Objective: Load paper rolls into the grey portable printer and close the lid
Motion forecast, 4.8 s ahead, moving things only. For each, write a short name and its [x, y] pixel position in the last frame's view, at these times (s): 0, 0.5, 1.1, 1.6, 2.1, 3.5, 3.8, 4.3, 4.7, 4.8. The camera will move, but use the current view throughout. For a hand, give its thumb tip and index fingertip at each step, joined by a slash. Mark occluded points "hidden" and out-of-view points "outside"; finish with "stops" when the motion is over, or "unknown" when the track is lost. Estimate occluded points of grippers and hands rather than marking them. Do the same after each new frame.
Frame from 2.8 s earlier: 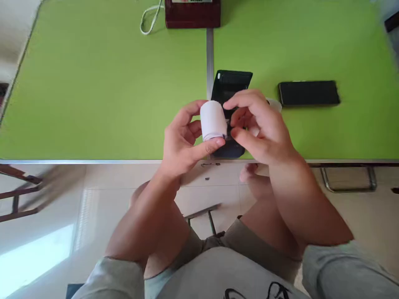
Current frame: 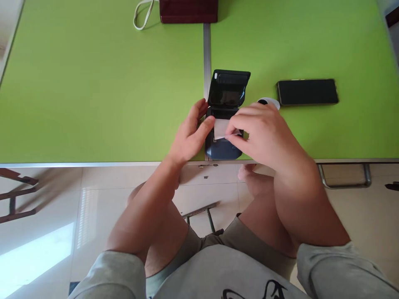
white paper roll with narrow core: [223, 128] [225, 132] hidden hidden hidden [226, 128] [228, 128] [320, 93] [316, 105] [307, 107]
left hand: [213, 123]/[210, 102] [219, 149]/[206, 100] [219, 125]/[215, 105] [216, 126]/[211, 107] [224, 162]/[205, 120] [192, 151]/[196, 141] [196, 154]/[198, 142] [197, 138]/[190, 142] [203, 132]/[193, 139] [200, 129]/[191, 143]
right hand: [229, 131]/[230, 140] [237, 103]/[246, 65] [229, 125]/[250, 142] [231, 121]/[249, 140] unknown

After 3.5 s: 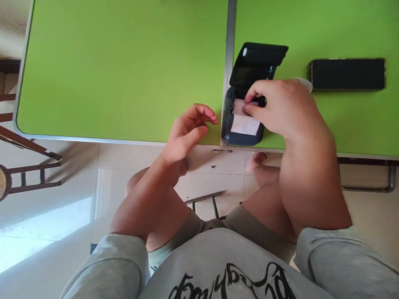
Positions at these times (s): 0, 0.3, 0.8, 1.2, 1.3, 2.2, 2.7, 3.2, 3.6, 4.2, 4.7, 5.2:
white paper roll with narrow core: [244, 111] [247, 111] [372, 66] [354, 89] [341, 91] [337, 91] stops
white paper roll with wide black core: [304, 84] [304, 84] [304, 84] [304, 84] [304, 84] [290, 88] [268, 86] [249, 90] [248, 94] [248, 106] [250, 111] hidden
left hand: [207, 132]/[212, 122] [211, 136]/[214, 123] [217, 115]/[206, 122] [224, 108]/[209, 119] [220, 106]/[207, 123] [197, 133]/[198, 133] [204, 112]/[205, 110] [204, 107]/[210, 108] [205, 105]/[211, 106] [237, 118]/[228, 76] [236, 130]/[234, 65] [241, 124]/[238, 89]
right hand: [244, 110]/[246, 105] [244, 112]/[241, 103] [391, 63]/[366, 43] [325, 92]/[333, 88] [315, 99]/[329, 88] [268, 95]/[287, 75] [263, 93]/[261, 84] [250, 100]/[256, 100] [248, 103]/[256, 105] [242, 127]/[253, 128] [268, 101]/[284, 69] [261, 102]/[258, 87]

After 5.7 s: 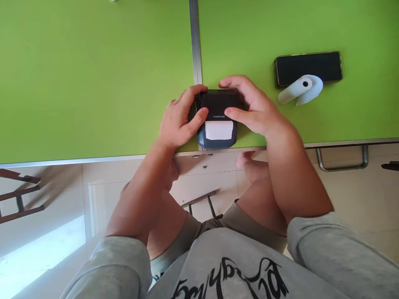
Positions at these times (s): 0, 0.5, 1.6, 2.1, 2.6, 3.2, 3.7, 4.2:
left hand: [210, 112]/[208, 93] [207, 114]/[208, 89] [148, 82]/[167, 95] [147, 81]/[173, 94] [162, 75]/[168, 102] [174, 97]/[178, 101] [219, 156]/[199, 106] [224, 152]/[194, 104]
right hand: [220, 116]/[217, 89] [221, 114]/[215, 92] [236, 89]/[234, 75] [235, 90]/[232, 70] [235, 89]/[235, 75] [233, 88]/[231, 74] [235, 94]/[225, 79] [223, 105]/[212, 87]

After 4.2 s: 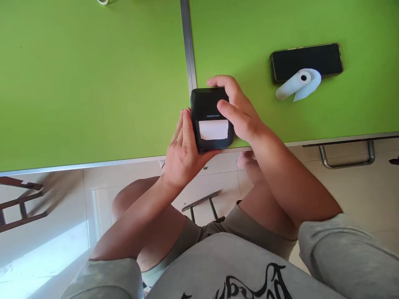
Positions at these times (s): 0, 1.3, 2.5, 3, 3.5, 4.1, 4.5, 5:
grey portable printer: [212, 119] [213, 114] [214, 111] [214, 111] [213, 111] [212, 109] [213, 112] [215, 114]
white paper roll with narrow core: [297, 84] [297, 84] [297, 84] [297, 84] [298, 82] [298, 82] [222, 102] [225, 101]
white paper roll with wide black core: hidden [212, 113] [270, 87] [254, 92] [260, 88] stops
left hand: [222, 153]/[188, 105] [220, 152]/[192, 111] [220, 151]/[195, 111] [220, 151]/[196, 110] [219, 150]/[193, 110] [219, 149]/[192, 110] [220, 150]/[195, 110] [221, 152]/[195, 113]
right hand: [216, 104]/[205, 86] [217, 98]/[217, 99] [252, 89]/[267, 84] [242, 101]/[250, 85] [284, 91]/[312, 54] [282, 91]/[309, 61] [228, 107]/[213, 82] [226, 107]/[216, 98]

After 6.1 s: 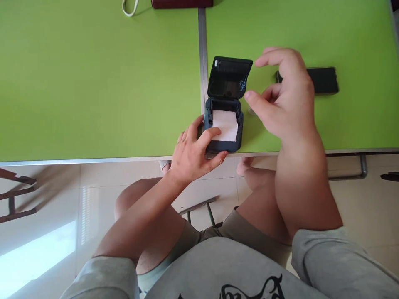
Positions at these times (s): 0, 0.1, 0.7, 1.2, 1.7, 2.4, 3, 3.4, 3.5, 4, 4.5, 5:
white paper roll with narrow core: [224, 124] [224, 124] hidden hidden hidden hidden [224, 119] [232, 103] [325, 62] [312, 92] [300, 96] [300, 96]
left hand: [227, 153]/[217, 131] [226, 153]/[216, 132] [226, 153]/[214, 124] [228, 154]/[206, 114] stops
right hand: [245, 95]/[248, 71] [241, 98]/[248, 62] [230, 111]/[250, 128] [231, 114]/[248, 129] unknown

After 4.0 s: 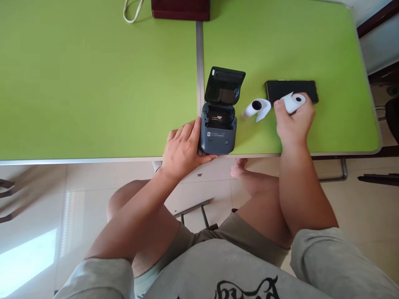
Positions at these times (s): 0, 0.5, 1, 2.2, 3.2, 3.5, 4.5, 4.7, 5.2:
white paper roll with narrow core: [293, 102] [283, 104] stops
white paper roll with wide black core: [255, 108] [255, 108] [254, 107] [219, 125] hidden hidden hidden hidden [220, 124]
left hand: [218, 157]/[199, 118] [218, 156]/[198, 117] [219, 156]/[199, 118] [215, 156]/[216, 130] [217, 157]/[211, 123] [217, 156]/[209, 123] [220, 156]/[201, 118] stops
right hand: [266, 101]/[266, 96] [260, 113]/[269, 90] [245, 108]/[257, 89] [232, 125]/[226, 128] [222, 122]/[220, 106] [220, 123]/[216, 106] [234, 110]/[226, 99] [224, 117]/[225, 100] [229, 104]/[232, 91]

